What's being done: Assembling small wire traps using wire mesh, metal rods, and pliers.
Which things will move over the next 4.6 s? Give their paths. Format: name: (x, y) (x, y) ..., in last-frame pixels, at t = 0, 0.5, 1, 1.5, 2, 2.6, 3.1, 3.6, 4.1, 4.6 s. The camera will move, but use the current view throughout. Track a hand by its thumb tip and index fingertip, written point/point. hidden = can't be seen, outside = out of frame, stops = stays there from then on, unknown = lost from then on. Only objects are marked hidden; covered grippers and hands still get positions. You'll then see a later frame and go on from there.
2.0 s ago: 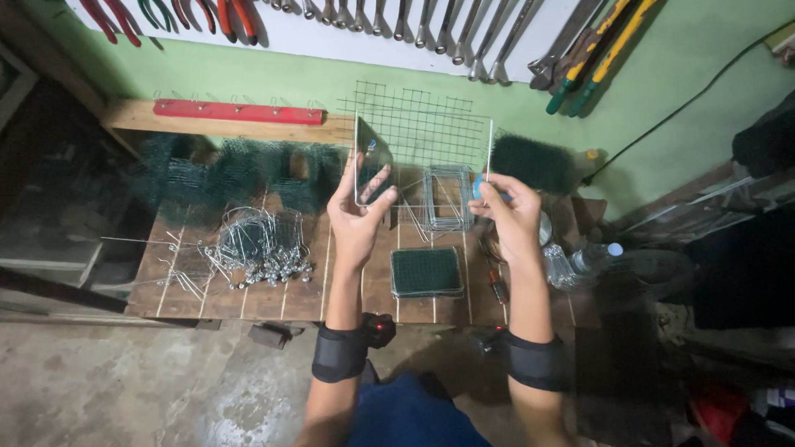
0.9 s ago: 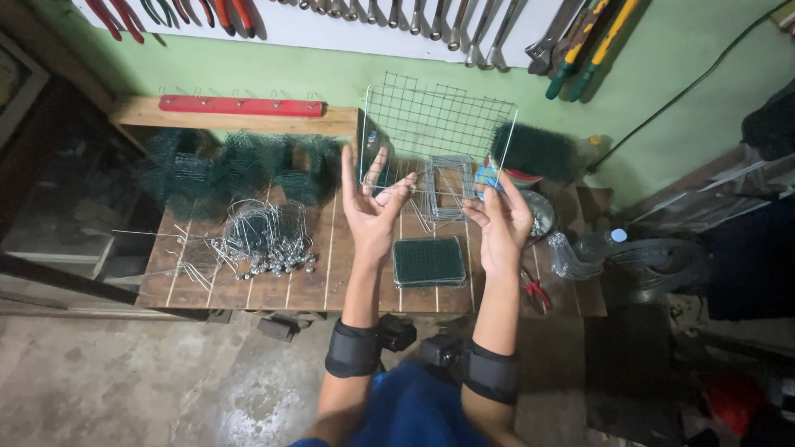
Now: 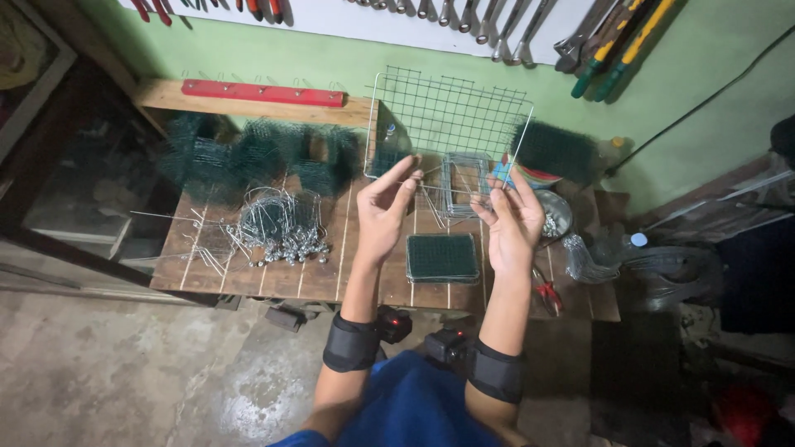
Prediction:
green wire mesh panel with rectangular metal frame: (447, 130) (439, 127) (440, 124) (445, 125) (472, 128) (499, 145) (515, 151) (533, 157) (543, 165) (552, 165)
left hand: (414, 183)/(410, 157) (406, 182)/(400, 151) (408, 180)/(400, 146) (418, 178)/(418, 152) (452, 184)/(449, 158) (488, 202)/(485, 175) (505, 205)/(499, 178) (521, 212)/(513, 183) (531, 220)/(523, 191) (538, 222)/(528, 191)
right hand: (498, 193)/(510, 166) (491, 191)/(503, 164) (497, 188)/(507, 161) (500, 188)/(509, 163) (525, 188)/(537, 164) (553, 202)/(564, 178) (574, 211)/(586, 181) (541, 222)/(554, 216) (549, 228)/(564, 224) (555, 227)/(568, 223)

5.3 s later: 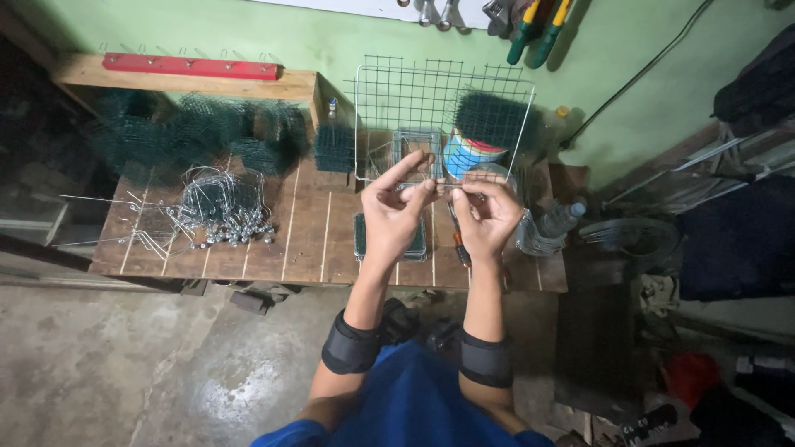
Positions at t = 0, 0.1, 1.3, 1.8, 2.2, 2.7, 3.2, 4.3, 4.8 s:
green wire mesh panel with rectangular metal frame: (440, 123) (439, 122) (430, 121) (396, 124) (378, 122) (380, 103) (373, 95) (335, 86) (325, 89)
red-handled needle-nose pliers: (489, 255) (489, 255) (489, 255) (489, 255) (489, 255) (495, 244) (416, 162) (295, 111) (251, 118)
left hand: (429, 183)/(420, 151) (430, 183)/(421, 151) (422, 177)/(414, 146) (400, 173)/(389, 147) (381, 165)/(368, 142) (384, 153)/(372, 126) (369, 150)/(358, 119) (314, 139)/(310, 107) (305, 145)/(300, 111)
right hand: (457, 192)/(465, 185) (458, 191)/(464, 185) (470, 185)/(474, 171) (502, 196)/(503, 186) (479, 258)/(487, 247) (482, 256)/(494, 247) (425, 178)/(436, 162) (362, 148)/(380, 135) (346, 156)/(369, 143)

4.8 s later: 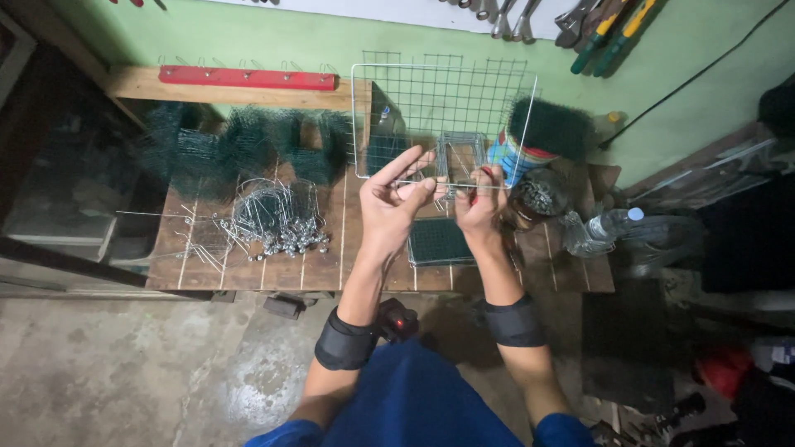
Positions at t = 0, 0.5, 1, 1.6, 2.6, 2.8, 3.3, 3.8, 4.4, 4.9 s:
green wire mesh panel with rectangular metal frame: (442, 123) (435, 128) (444, 130) (448, 133) (443, 133) (441, 130) (443, 131) (442, 142) (439, 147) (459, 146)
red-handled needle-nose pliers: (478, 186) (465, 194) (478, 193) (485, 207) (479, 208) (475, 208) (481, 225) (488, 221) (490, 219) (516, 216)
left hand: (429, 182)/(419, 147) (424, 188)/(415, 153) (432, 192)/(424, 156) (434, 192)/(425, 157) (433, 194)/(422, 160) (432, 193)/(420, 159) (431, 193)/(420, 159) (432, 201)/(423, 169) (428, 203)/(417, 170) (447, 200)/(434, 162)
right hand: (456, 189)/(472, 173) (454, 199)/(459, 180) (461, 199)/(471, 179) (462, 196)/(478, 184) (463, 199)/(473, 191) (462, 202)/(470, 192) (455, 216)/(465, 201) (460, 203)/(464, 198) (481, 201)/(472, 202) (499, 201)/(494, 205)

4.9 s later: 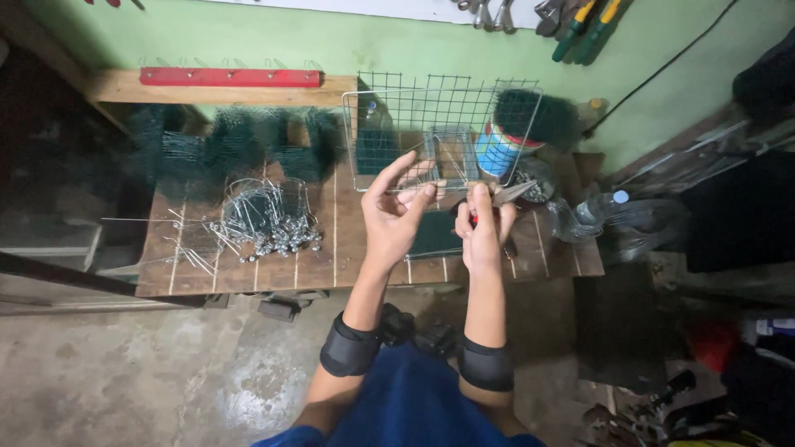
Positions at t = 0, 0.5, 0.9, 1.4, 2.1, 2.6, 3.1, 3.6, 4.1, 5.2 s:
green wire mesh panel with rectangular metal frame: (439, 135) (501, 134) (543, 136) (567, 133) (571, 132) (569, 136) (581, 135) (556, 114) (561, 112) (577, 131)
red-handled needle-nose pliers: (494, 199) (546, 201) (585, 198) (609, 196) (574, 208) (570, 213) (569, 210) (542, 193) (537, 194) (568, 199)
left hand: (429, 189)/(414, 151) (459, 183)/(458, 153) (503, 188)/(505, 155) (529, 187)/(530, 153) (548, 191)/(544, 157) (548, 197)/(541, 167) (550, 196)/(552, 173) (530, 179)/(522, 151) (533, 179)/(526, 152) (543, 196)/(532, 161)
right hand: (481, 188)/(475, 193) (537, 189)/(532, 194) (575, 184)/(575, 187) (599, 182)/(591, 186) (540, 202)/(552, 187) (537, 201)/(553, 184) (546, 198)/(564, 188) (533, 192)/(537, 185) (539, 192)/(522, 176) (554, 195)/(549, 175)

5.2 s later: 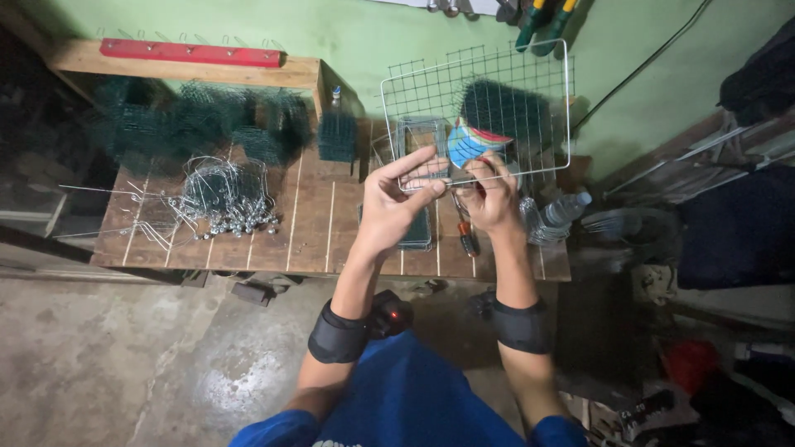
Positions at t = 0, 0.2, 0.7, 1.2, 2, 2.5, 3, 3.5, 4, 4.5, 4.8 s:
green wire mesh panel with rectangular metal frame: (479, 118) (472, 108) (460, 108) (459, 114) (449, 138) (417, 166) (388, 123) (391, 118) (411, 114) (424, 120) (423, 123)
red-handled needle-nose pliers: (475, 191) (471, 189) (456, 192) (493, 197) (518, 185) (494, 196) (482, 200) (473, 195) (486, 202) (493, 204) (499, 204)
left hand: (440, 186)/(434, 148) (439, 184)/(430, 146) (434, 179)/(425, 147) (425, 181)/(421, 148) (379, 174)/(370, 147) (395, 207)/(402, 187) (355, 164)/(351, 157) (365, 167)/(355, 174) (403, 186)/(392, 159) (417, 187)/(403, 162) (423, 187)/(410, 159)
right hand: (455, 185)/(461, 165) (453, 187)/(461, 173) (446, 188)/(445, 185) (472, 194)/(471, 188) (502, 173)/(498, 174) (474, 188)/(471, 186) (455, 185)/(462, 179) (438, 187)/(448, 175) (455, 190)/(459, 187) (464, 190)/(471, 188) (468, 188)/(478, 186)

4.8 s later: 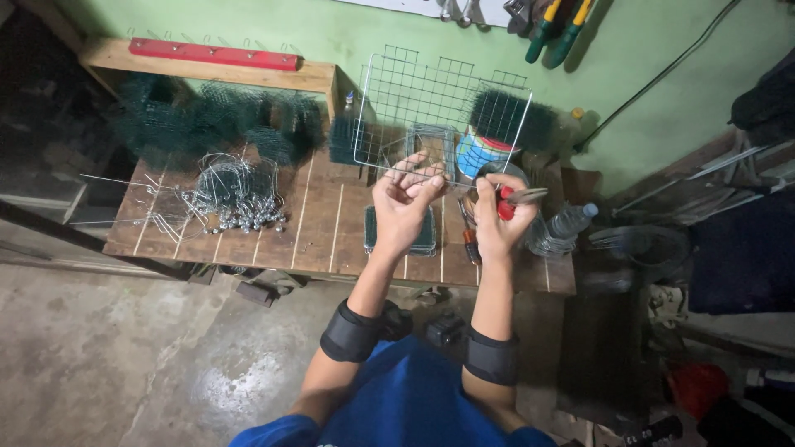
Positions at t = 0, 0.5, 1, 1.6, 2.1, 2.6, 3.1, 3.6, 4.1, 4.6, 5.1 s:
green wire mesh panel with rectangular metal frame: (439, 119) (434, 125) (446, 127) (425, 130) (385, 113) (364, 104) (372, 130) (311, 97) (304, 96) (305, 103) (308, 96)
red-handled needle-nose pliers: (509, 200) (499, 205) (502, 204) (497, 198) (442, 206) (405, 188) (371, 190) (367, 174) (350, 167) (351, 172) (345, 170)
left hand: (436, 180)/(425, 154) (434, 187)/(419, 159) (443, 188)/(429, 160) (432, 187)/(418, 163) (403, 171)/(382, 145) (384, 161)/(366, 138) (352, 158)/(351, 151) (318, 154)/(313, 121) (305, 152)/(305, 119) stops
right hand: (480, 183)/(489, 182) (455, 199)/(481, 181) (457, 193)/(483, 186) (460, 192)/(480, 177) (457, 184)/(433, 202) (410, 175)/(395, 199) (380, 169)/(368, 203) (352, 166)/(359, 162) (322, 156)/(332, 149) (320, 164)/(343, 148) (316, 157)/(336, 153)

